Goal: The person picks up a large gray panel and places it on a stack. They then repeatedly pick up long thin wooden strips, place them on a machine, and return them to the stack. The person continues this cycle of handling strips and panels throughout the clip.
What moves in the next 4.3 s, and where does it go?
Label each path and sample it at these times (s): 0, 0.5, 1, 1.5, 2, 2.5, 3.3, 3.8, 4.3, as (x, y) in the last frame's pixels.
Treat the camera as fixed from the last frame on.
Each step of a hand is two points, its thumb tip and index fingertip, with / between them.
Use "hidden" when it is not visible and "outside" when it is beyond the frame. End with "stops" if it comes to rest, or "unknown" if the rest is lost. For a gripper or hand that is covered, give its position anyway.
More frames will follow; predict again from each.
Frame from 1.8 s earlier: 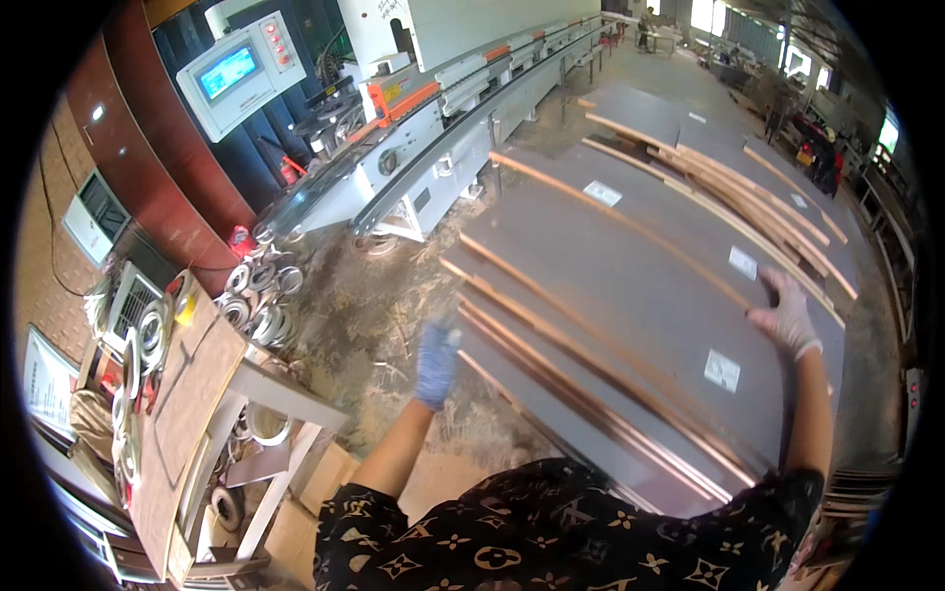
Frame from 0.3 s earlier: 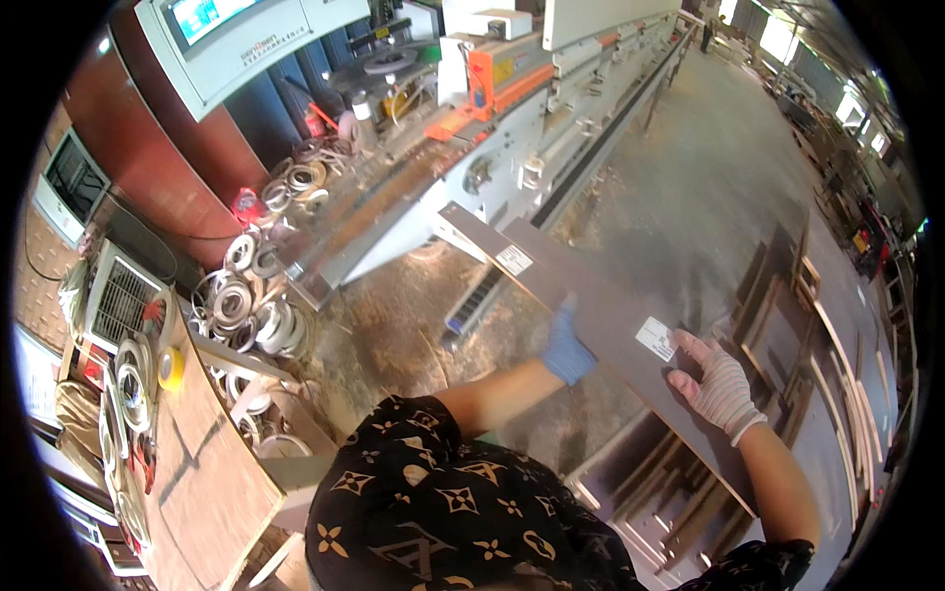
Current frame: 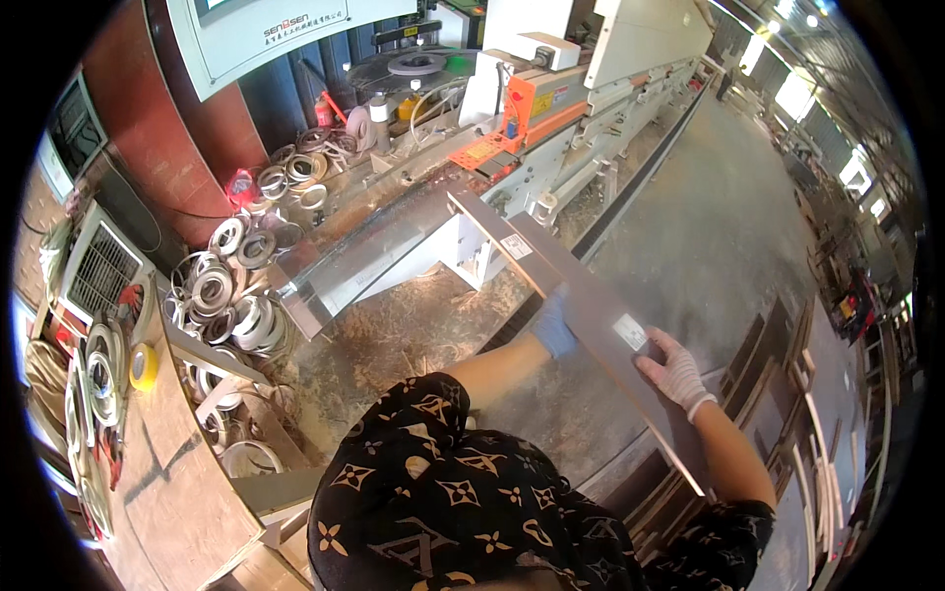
pair of narrow gray wooden strips: (591, 313) (560, 251) (553, 229) (536, 217) (533, 204) (546, 190) (614, 184) (711, 173) (711, 173)
pair of long gray wooden strips: hidden hidden hidden hidden hidden hidden hidden (840, 351) (809, 485)
left hand: (569, 279)/(593, 283) (536, 245)/(550, 241) (506, 218)/(500, 220) (495, 213)/(488, 215) (489, 206)/(486, 209) (502, 194)/(504, 194) (555, 167)/(556, 171) (614, 201)/(614, 198) (690, 313)/(692, 311)
right hand: (641, 363)/(650, 333) (607, 274)/(603, 265) (574, 223)/(571, 219) (554, 223)/(546, 216) (542, 212)/(532, 208) (551, 207)/(542, 202) (597, 173)/(591, 171) (770, 312)/(779, 301) (795, 508)/(799, 495)

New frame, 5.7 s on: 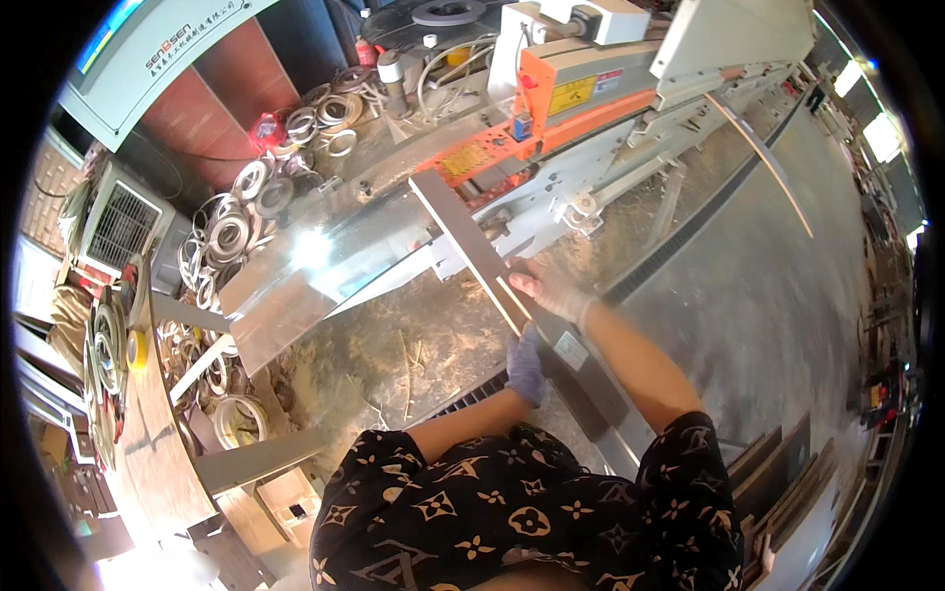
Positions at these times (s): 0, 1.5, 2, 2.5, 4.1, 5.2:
pair of long gray wooden strips: (532, 318) (512, 268) (521, 251) (557, 231) (786, 115) (786, 115)
left hand: (529, 325)/(534, 324) (472, 232)/(469, 230) (481, 227)/(476, 225) (512, 203)/(509, 202) (707, 548)/(709, 535) (680, 515)/(676, 512)
right hand: (514, 279)/(516, 264) (502, 229)/(502, 224) (511, 228)/(509, 225) (542, 207)/(537, 203) outside (702, 580)/(721, 562)

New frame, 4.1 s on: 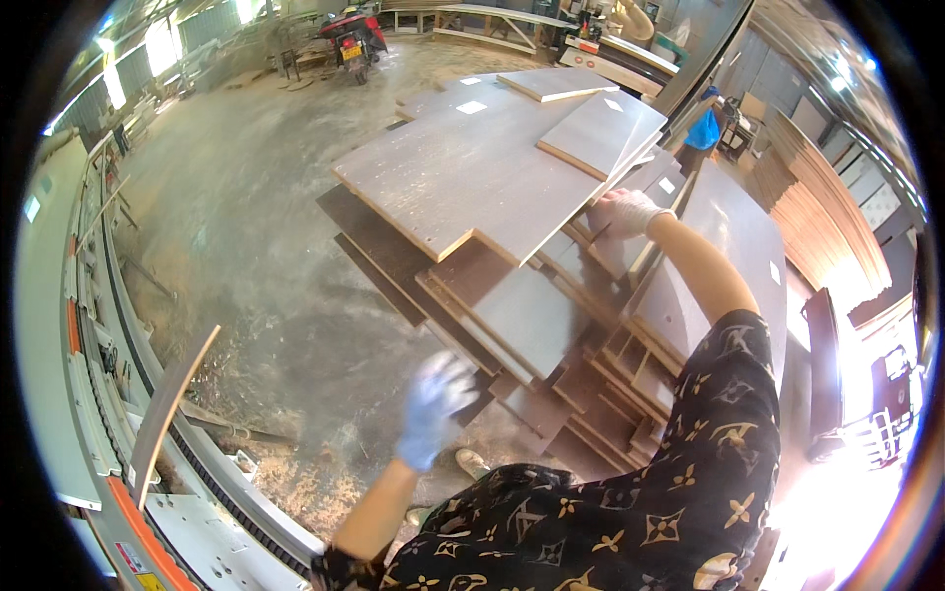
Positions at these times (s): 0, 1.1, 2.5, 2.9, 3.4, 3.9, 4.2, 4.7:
pair of wider gray wooden strips: (642, 199) (536, 332) (335, 575) (332, 576) (332, 572) (297, 556) (259, 523) (99, 364)
left hand: (456, 386)/(449, 354) (433, 423)/(435, 409) outside outside outside outside (224, 578)/(221, 566) (256, 526)/(248, 515)
right hand: (611, 228)/(600, 206) (511, 332)/(486, 295) outside outside outside outside/(239, 587) (201, 563)/(194, 549) (332, 399)/(330, 377)

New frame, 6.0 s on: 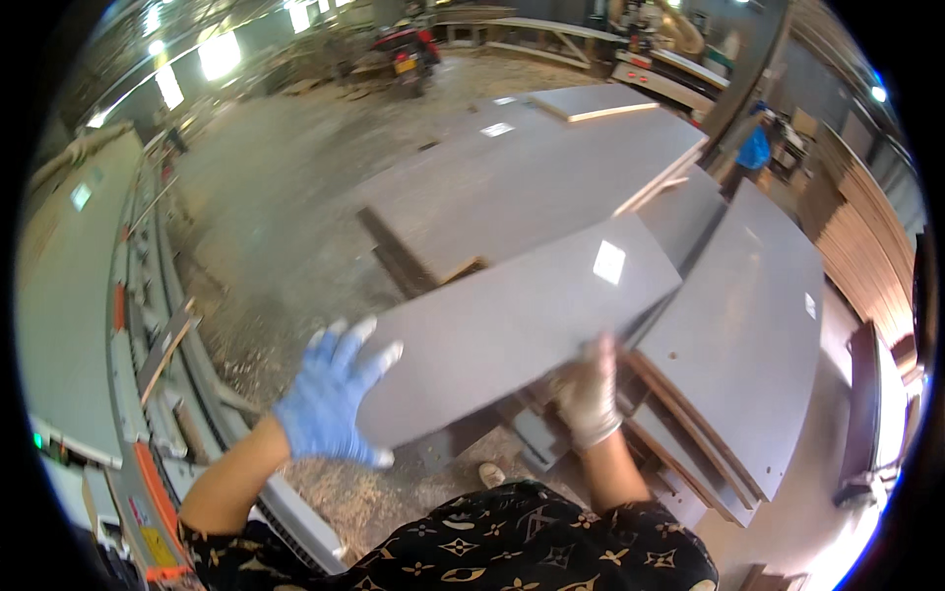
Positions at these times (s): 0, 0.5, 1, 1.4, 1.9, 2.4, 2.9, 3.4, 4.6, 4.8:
medium gray rectangular board: (509, 325) (267, 573) outside outside (247, 583) (231, 571) (207, 515) stops
large gray panel: (738, 325) (738, 325) (738, 325) (738, 325) (738, 325) (738, 325) (738, 325) (739, 316) (628, 448) (547, 516)
left hand: (388, 456)/(388, 345) (315, 586)/(314, 567) outside outside outside (250, 589)/(254, 579) (264, 511)/(258, 503) (616, 447)/(612, 408) outside outside
right hand: (591, 341)/(560, 323) (365, 498)/(358, 496) (344, 532)/(348, 536) (332, 551)/(336, 551) (334, 543)/(336, 523) (301, 519)/(307, 508) (399, 511)/(395, 493) (791, 433)/(801, 415) (809, 356)/(811, 339) (796, 388)/(786, 380)

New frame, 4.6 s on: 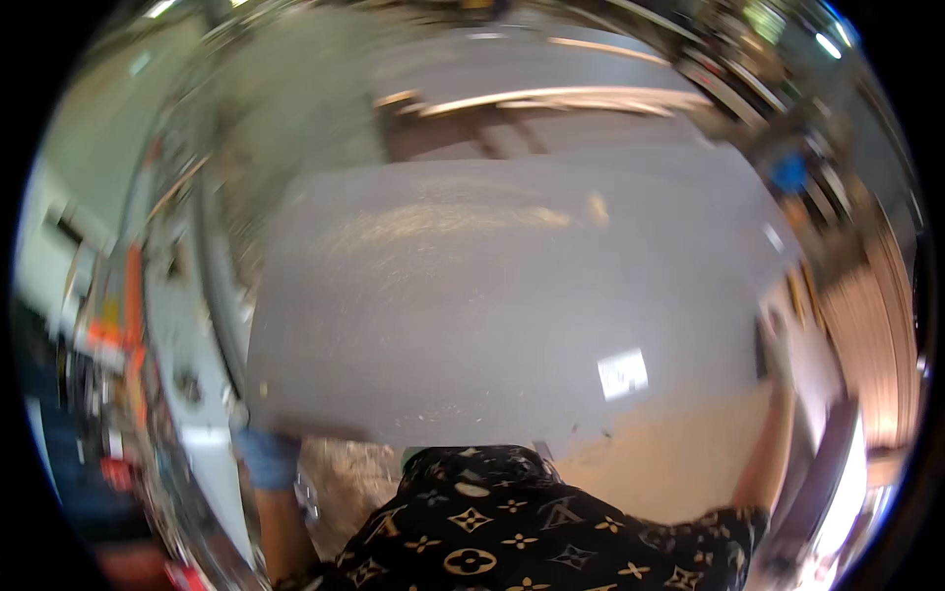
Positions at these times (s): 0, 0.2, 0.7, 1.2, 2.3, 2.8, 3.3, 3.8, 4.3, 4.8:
large gray panel: (509, 295) (385, 350) (270, 406) (251, 392) (228, 294) (192, 204) stops
large gray panel: hidden hidden hidden hidden (582, 224) (653, 245) (581, 287) (274, 406) (242, 393) (230, 366)
left hand: (259, 404)/(274, 370) (227, 434)/(232, 407) (207, 506)/(210, 483) (227, 468)/(230, 458) (202, 350)/(203, 343) (579, 356)/(589, 360) (380, 378)/(399, 365) (191, 512)/(195, 493) (234, 454)/(242, 442) (220, 432)/(224, 420)
right hand: (762, 319)/(770, 306) (733, 338)/(727, 331) (586, 332)/(590, 306) (400, 314)/(407, 308) (328, 327)/(333, 308) (559, 463)/(557, 451) (598, 467)/(577, 432) (438, 444)/(426, 420) (310, 413)/(310, 399) (297, 382)/(297, 381)

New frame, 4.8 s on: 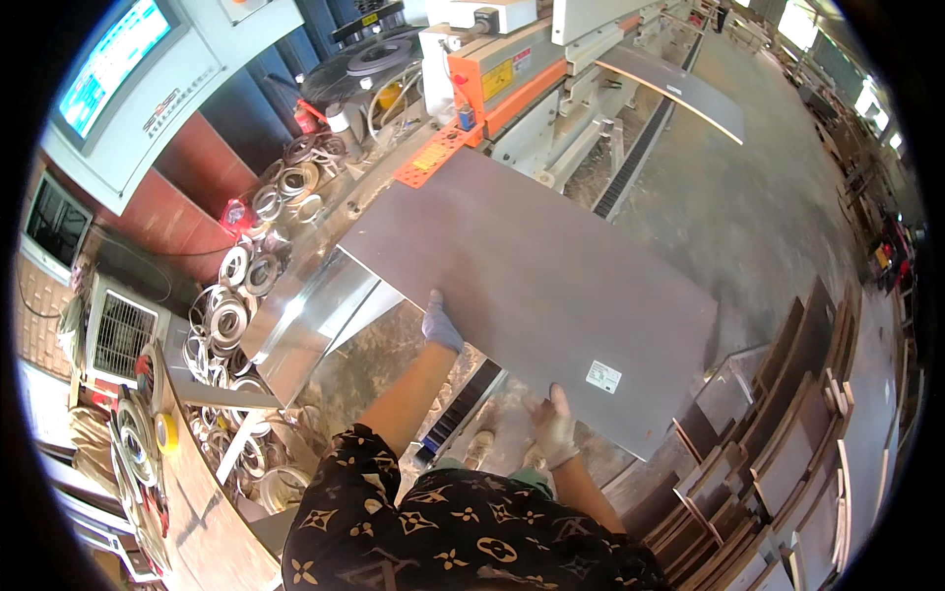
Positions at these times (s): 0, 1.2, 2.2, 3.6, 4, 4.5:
large gray panel: (532, 288) (665, 97) stops
large gray panel: hidden outside outside (493, 291) (549, 253) (624, 237)
left hand: (438, 288)/(452, 283) (646, 554)/(659, 550) (544, 505)/(574, 501) (413, 291)/(417, 288) (441, 243)/(448, 243) (591, 340)/(600, 338)
right hand: (558, 388)/(551, 373) outside outside (648, 403)/(657, 399) (670, 353)/(679, 348) (582, 474)/(598, 457)

